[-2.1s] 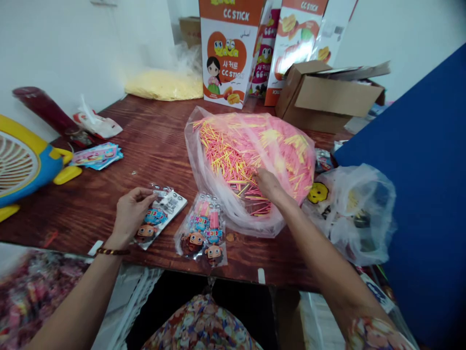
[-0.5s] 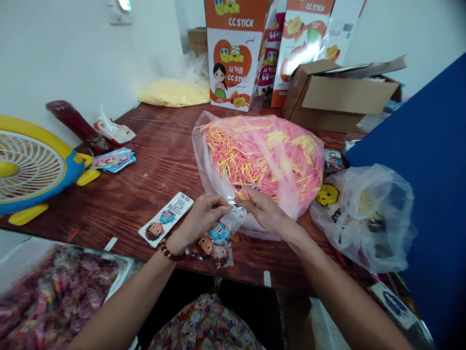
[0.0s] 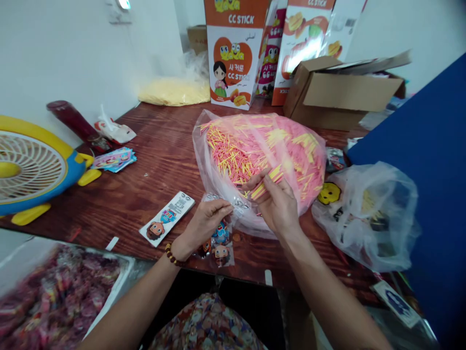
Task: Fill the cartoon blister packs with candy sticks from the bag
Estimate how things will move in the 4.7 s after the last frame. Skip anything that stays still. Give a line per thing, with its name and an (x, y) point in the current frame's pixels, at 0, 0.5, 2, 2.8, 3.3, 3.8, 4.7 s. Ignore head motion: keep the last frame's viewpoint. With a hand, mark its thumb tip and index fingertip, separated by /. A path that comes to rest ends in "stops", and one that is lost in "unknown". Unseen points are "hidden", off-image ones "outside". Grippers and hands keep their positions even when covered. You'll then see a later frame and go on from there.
clear cartoon candy pack: (224, 227) (226, 226) (224, 208) (210, 223) (213, 227) stops
bunch of yellow and pink candy sticks: (264, 184) (247, 198) (227, 198) (216, 210) (215, 217) stops
left hand: (233, 208)/(230, 219) (235, 204)/(237, 209) (225, 194)/(229, 195) (211, 200)/(215, 203) (215, 221)/(211, 203) (189, 202)/(184, 191) (179, 202)/(173, 198)
right hand: (264, 175)/(258, 176) (243, 192)/(237, 189) (247, 199)/(248, 197) (226, 204)/(228, 211) (264, 192)/(261, 192) (273, 192)/(271, 189) (266, 184)/(267, 188)

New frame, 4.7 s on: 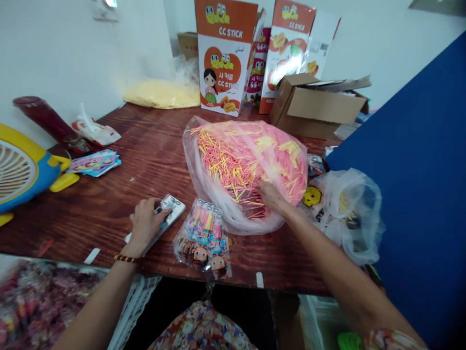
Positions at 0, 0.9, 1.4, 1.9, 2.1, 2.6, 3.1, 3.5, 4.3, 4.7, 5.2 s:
clear cartoon candy pack: (157, 222) (158, 223) (158, 223) (158, 223) (157, 223) (157, 223) (157, 224) (155, 220) (147, 217) (199, 233) (215, 239)
bunch of pink candy sticks: hidden hidden hidden hidden (251, 200) (251, 201) (251, 202) (251, 202) (250, 202) (253, 195) (238, 204)
right hand: (256, 188)/(257, 192) (246, 191)/(247, 192) (246, 194)/(247, 195) unknown

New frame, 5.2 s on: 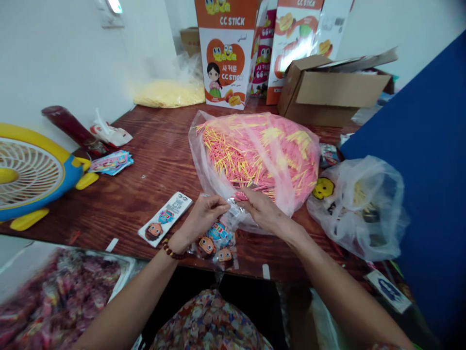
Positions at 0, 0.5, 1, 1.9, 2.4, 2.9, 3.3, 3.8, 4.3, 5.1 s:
clear cartoon candy pack: (218, 230) (221, 227) (226, 228) (231, 217) (229, 209) (215, 200) (214, 205) (214, 210) (216, 216) (196, 271)
bunch of pink candy sticks: (242, 196) (257, 185) (255, 188) (243, 199) (236, 197) (220, 192) (218, 194) (218, 197) (218, 201) (206, 246)
left hand: (230, 206)/(225, 216) (230, 205)/(227, 216) (233, 204)/(233, 214) (238, 198)/(240, 204) (236, 192)/(239, 194) (217, 186)/(222, 185) (216, 187)/(220, 185) (225, 204)/(224, 203) (225, 210)/(226, 204) (215, 246)/(215, 245)
right hand: (238, 202)/(240, 205) (249, 183)/(249, 184) (256, 177)/(255, 178) (243, 185)/(240, 183) (240, 174)/(233, 179) (240, 182)/(240, 182) (229, 184)/(235, 192) (225, 192)/(232, 197) (221, 198)/(234, 206) (217, 224)/(242, 224)

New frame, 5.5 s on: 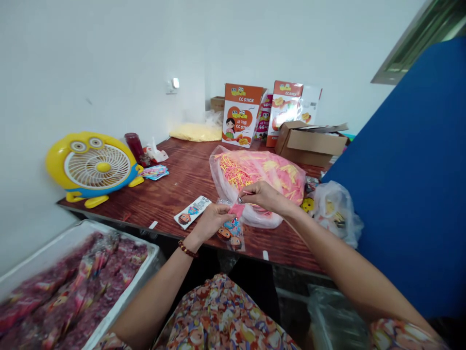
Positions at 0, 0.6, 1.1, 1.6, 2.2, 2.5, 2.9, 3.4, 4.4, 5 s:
clear cartoon candy pack: (231, 221) (216, 219) (223, 218) (226, 221) (223, 218) (233, 223) stops
pile of filled cartoon candy packs: (232, 231) (232, 231) (232, 231) (233, 223) (235, 217) (236, 210) stops
bunch of pink candy sticks: (237, 210) (216, 209) (225, 206) (229, 208) (233, 211) stops
left hand: (238, 216)/(234, 221) (220, 215)/(219, 213) (227, 210)/(226, 207) (227, 211)/(226, 207) (231, 216)/(230, 207) (232, 217)/(229, 206) (231, 216)/(229, 206) (204, 201)/(198, 196) (198, 201)/(196, 201) (197, 200)/(195, 202)
right hand: (241, 200)/(243, 205) (256, 174)/(258, 179) (247, 215)/(248, 222) (243, 218)/(242, 222) (250, 213)/(248, 221) (266, 200)/(266, 203) (282, 209)/(280, 209) (275, 208)/(274, 208) (263, 194)/(268, 196) (260, 197)/(260, 199)

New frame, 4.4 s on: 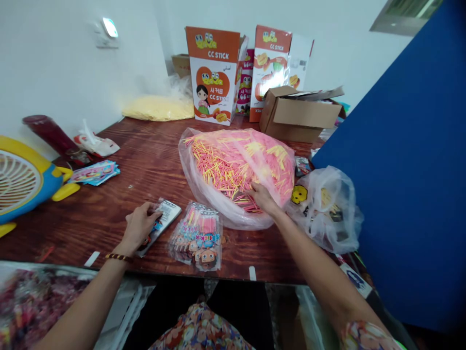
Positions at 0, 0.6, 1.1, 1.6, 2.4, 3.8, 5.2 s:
clear cartoon candy pack: (155, 225) (155, 227) (152, 224) (169, 229) (207, 242) (211, 231) (204, 231)
bunch of mostly pink candy sticks: hidden (248, 198) (247, 204) (248, 199) (223, 208) (217, 217) (207, 215)
right hand: (245, 191)/(252, 193) (241, 197)/(242, 197) (242, 200)/(240, 199) (244, 192)/(242, 197) (221, 214)/(226, 217) (225, 212)/(222, 203) (242, 198)/(241, 201)

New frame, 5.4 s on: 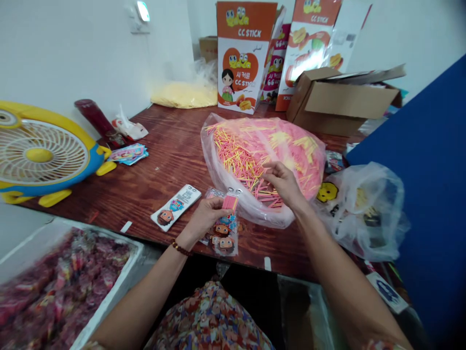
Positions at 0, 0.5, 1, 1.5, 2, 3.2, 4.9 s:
clear cartoon candy pack: (226, 216) (229, 220) (232, 219) (232, 222) (235, 222) (226, 227) (230, 227)
bunch of mostly pink candy sticks: (230, 203) (234, 208) (237, 206) (237, 209) (240, 208) (228, 212) (229, 214)
left hand: (235, 212)/(234, 207) (239, 216)/(238, 212) (242, 216)/(242, 211) (241, 217)/(241, 216) (244, 218)/(245, 215) (228, 223)/(231, 210) (183, 192)/(178, 191)
right hand: (261, 176)/(261, 171) (255, 173)/(258, 167) (245, 185)/(248, 180) (268, 171)/(271, 170) (251, 186)/(253, 184) (264, 190)/(259, 189) (262, 180)/(268, 184)

